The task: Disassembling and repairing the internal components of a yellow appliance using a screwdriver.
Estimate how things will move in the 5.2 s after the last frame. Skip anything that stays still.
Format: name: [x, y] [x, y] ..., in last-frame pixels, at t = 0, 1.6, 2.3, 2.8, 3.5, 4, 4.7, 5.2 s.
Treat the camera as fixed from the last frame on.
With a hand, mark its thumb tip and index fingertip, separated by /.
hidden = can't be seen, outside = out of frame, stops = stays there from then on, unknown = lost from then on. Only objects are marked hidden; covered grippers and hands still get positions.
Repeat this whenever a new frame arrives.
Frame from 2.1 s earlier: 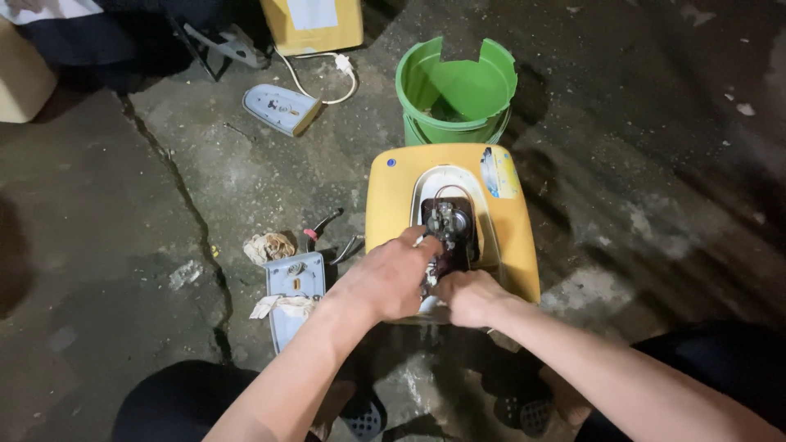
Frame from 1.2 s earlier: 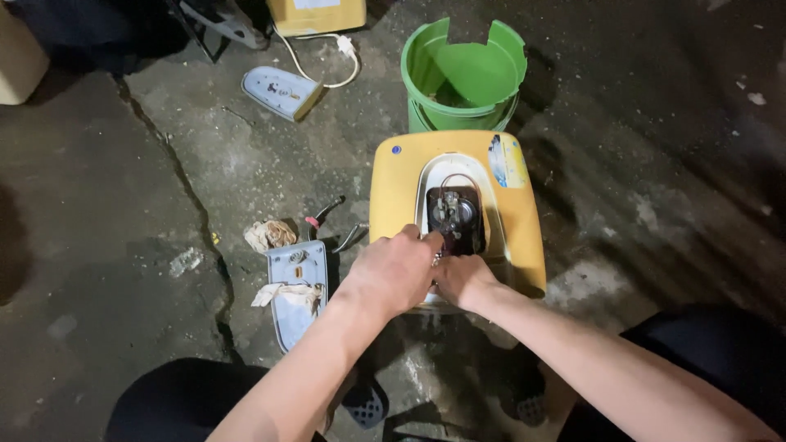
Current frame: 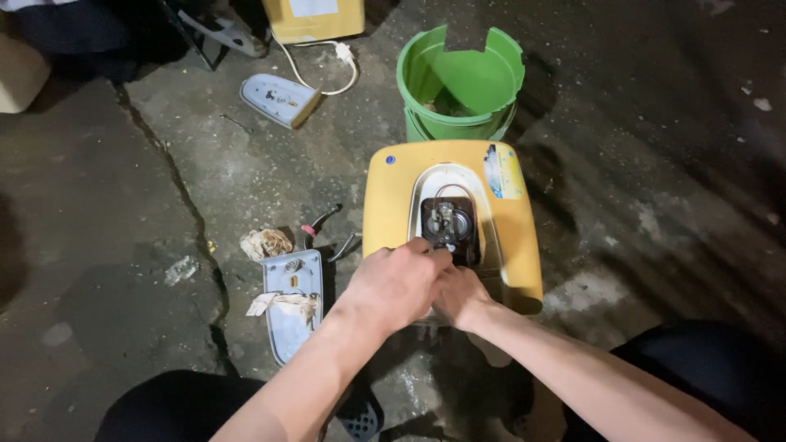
left hand: [436, 285]/[441, 267] [439, 295]/[431, 287] [421, 290]/[424, 281] [422, 294]/[414, 284] [434, 300]/[438, 248] [435, 287]/[436, 267] [434, 287]/[431, 257] [433, 280]/[426, 259]

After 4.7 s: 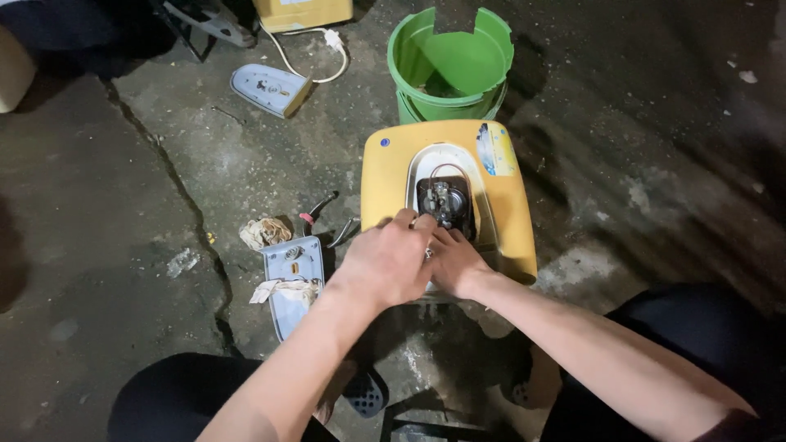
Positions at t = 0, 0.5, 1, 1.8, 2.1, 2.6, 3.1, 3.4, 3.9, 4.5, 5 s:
orange and blue screwdriver: hidden hidden hidden hidden hidden [393, 224] [383, 229] [384, 230] [416, 232] hidden hidden
left hand: [425, 262]/[422, 233] [424, 255]/[417, 236] [421, 265]/[433, 235] [431, 256]/[440, 229] [441, 253]/[436, 231] [398, 211]/[386, 193] [390, 217]/[376, 198] [388, 219]/[375, 200] [416, 236]/[408, 217] [428, 254]/[426, 232] [410, 261]/[432, 237]
right hand: [426, 273]/[431, 265] [424, 279]/[430, 262] [414, 269]/[418, 254] [431, 262]/[437, 251] [428, 271]/[436, 260] [421, 272]/[423, 274] [415, 265]/[426, 276] [419, 268]/[426, 274] [428, 264]/[433, 268] [428, 265]/[438, 268] [432, 264]/[441, 267]

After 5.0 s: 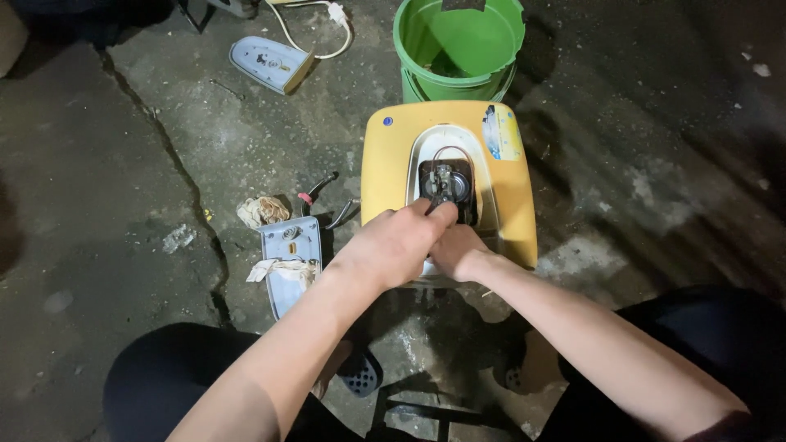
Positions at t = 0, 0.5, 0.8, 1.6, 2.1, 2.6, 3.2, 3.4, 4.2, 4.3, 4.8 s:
left hand: [416, 247]/[439, 223] [441, 241]/[427, 209] [439, 245]/[444, 223] [424, 231]/[414, 203] [435, 237]/[438, 212] [433, 262]/[450, 225] [434, 238]/[434, 216] [426, 250]/[439, 213] [422, 255]/[428, 225] [426, 252]/[425, 223] [435, 253]/[405, 225]
right hand: [435, 251]/[444, 254] [429, 253]/[441, 257] [429, 258]/[439, 256] [429, 264]/[437, 257] stops

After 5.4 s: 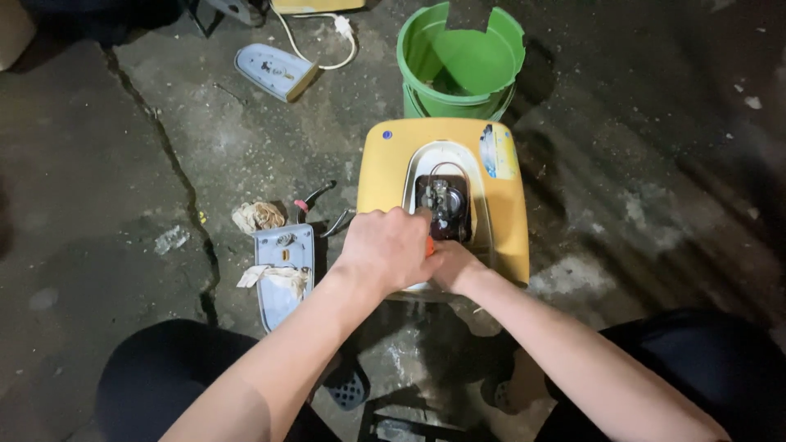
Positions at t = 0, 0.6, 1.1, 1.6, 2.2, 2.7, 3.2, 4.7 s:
orange and blue screwdriver: [430, 248] hidden hidden hidden [438, 248] hidden hidden [425, 228]
left hand: [437, 256]/[412, 233] [432, 263]/[425, 255] [428, 252]/[409, 245] [427, 252]/[424, 228] [436, 256]/[427, 229] [431, 244]/[404, 225] [426, 274]/[437, 232] [434, 236]/[411, 210]

